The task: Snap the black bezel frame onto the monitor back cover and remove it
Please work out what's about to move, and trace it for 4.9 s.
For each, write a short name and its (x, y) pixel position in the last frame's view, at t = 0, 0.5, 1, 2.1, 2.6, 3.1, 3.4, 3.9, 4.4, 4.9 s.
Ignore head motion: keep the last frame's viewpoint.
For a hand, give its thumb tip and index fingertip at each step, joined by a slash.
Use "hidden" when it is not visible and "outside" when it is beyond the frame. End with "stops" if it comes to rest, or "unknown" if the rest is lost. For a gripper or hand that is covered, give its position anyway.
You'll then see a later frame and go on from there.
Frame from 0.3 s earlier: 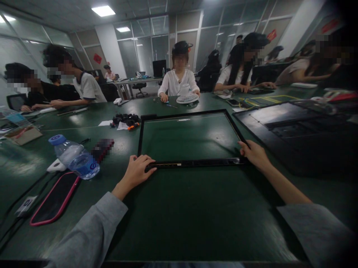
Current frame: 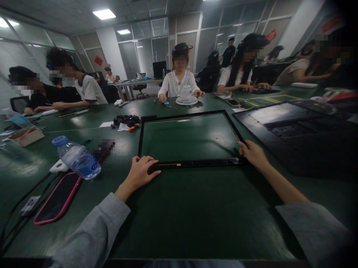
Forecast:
left hand: (158, 170)/(158, 161) (161, 170)/(161, 162) (165, 170)/(166, 162) (173, 168)/(174, 161) (173, 169)/(173, 162) (173, 170)/(173, 163) (173, 171)/(173, 164) (173, 170)/(173, 167) (173, 171)/(173, 166) (170, 171)/(172, 167)

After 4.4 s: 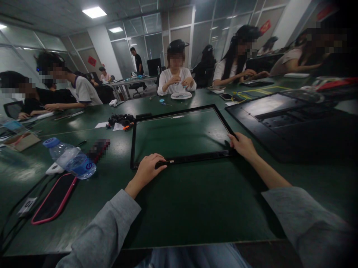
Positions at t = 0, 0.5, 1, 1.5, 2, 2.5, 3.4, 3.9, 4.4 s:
left hand: (165, 166)/(166, 161) (162, 166)/(165, 162) (161, 166)/(165, 161) (157, 167)/(160, 161) (156, 167)/(159, 160) (154, 167)/(157, 162) (146, 169)/(149, 160) (141, 169)/(144, 164) (141, 170)/(143, 164)

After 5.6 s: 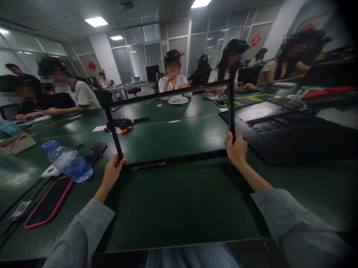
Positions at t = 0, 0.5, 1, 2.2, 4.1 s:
black monitor bezel frame: (172, 127) (171, 126) (173, 125) (173, 143) (191, 125)
left hand: (126, 158)/(124, 155) (124, 157)/(122, 155) (125, 158)/(122, 155) (122, 157)/(124, 165) (120, 147)/(111, 133)
right hand: (229, 133)/(225, 131) (225, 134)/(224, 135) (225, 135)/(227, 134) (220, 143)/(221, 142) (270, 113)/(267, 108)

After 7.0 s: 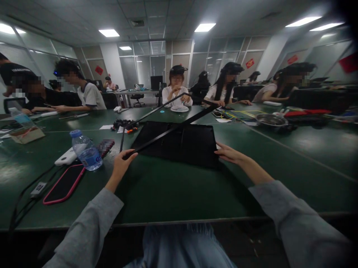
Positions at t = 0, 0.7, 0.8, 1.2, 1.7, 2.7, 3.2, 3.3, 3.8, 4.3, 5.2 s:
black monitor bezel frame: (165, 125) (181, 136) (180, 138) (178, 139) (177, 140) (178, 141) (177, 139) (173, 142) (171, 142) (172, 139) (174, 139)
black monitor back cover: (176, 144) (179, 138) (179, 138) (179, 138) (179, 138) (179, 141) (176, 142) (173, 142) (172, 142) (172, 138) (173, 137)
left hand: (137, 154)/(134, 151) (158, 156)/(156, 153) (157, 158)/(155, 155) (155, 161)/(153, 157) (151, 155)/(150, 151) (140, 151)/(138, 148) (137, 149)/(136, 147) (134, 149)/(133, 146) (132, 150)/(130, 148) (148, 144)/(146, 136) (170, 152)/(172, 147)
right hand: (215, 153)/(210, 141) (223, 142)/(224, 135) (221, 143)/(222, 135) (219, 144)/(218, 137) stops

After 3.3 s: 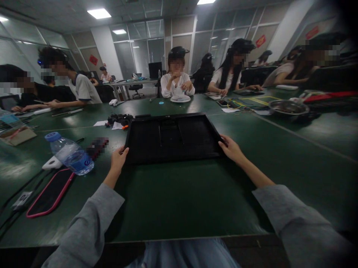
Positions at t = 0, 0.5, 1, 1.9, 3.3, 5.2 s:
black monitor bezel frame: (171, 139) (169, 139) (169, 137) (172, 136) (170, 143) (314, 127)
black monitor back cover: (171, 140) (169, 140) (169, 137) (169, 132) (168, 144) (284, 130)
left hand: (128, 148)/(128, 145) (125, 150)/(124, 147) (142, 144)/(139, 134) (168, 152)/(171, 145) (128, 145)/(125, 146) (123, 143)/(126, 145)
right hand: (218, 141)/(217, 135) (217, 138)/(214, 134) (203, 138)/(205, 127) (171, 152)/(167, 145) (217, 145)/(216, 136) unknown

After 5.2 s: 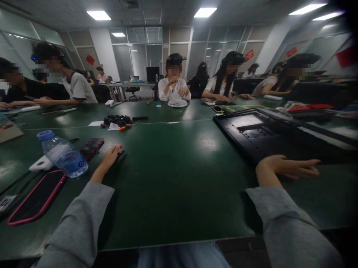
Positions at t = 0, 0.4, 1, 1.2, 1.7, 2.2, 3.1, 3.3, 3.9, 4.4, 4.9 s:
black monitor bezel frame: (299, 134) (250, 112) (176, 127) (176, 128) (170, 127) (171, 141) (172, 146) stops
left hand: (120, 144)/(123, 147) (121, 144)/(123, 148) (128, 144)/(125, 142) (127, 143)/(130, 147) (131, 145)/(130, 146) (130, 149)/(130, 151) (129, 153)/(127, 152) (129, 153)/(126, 152) (129, 153)/(127, 152) (129, 153)/(127, 152) (127, 152)/(123, 147)

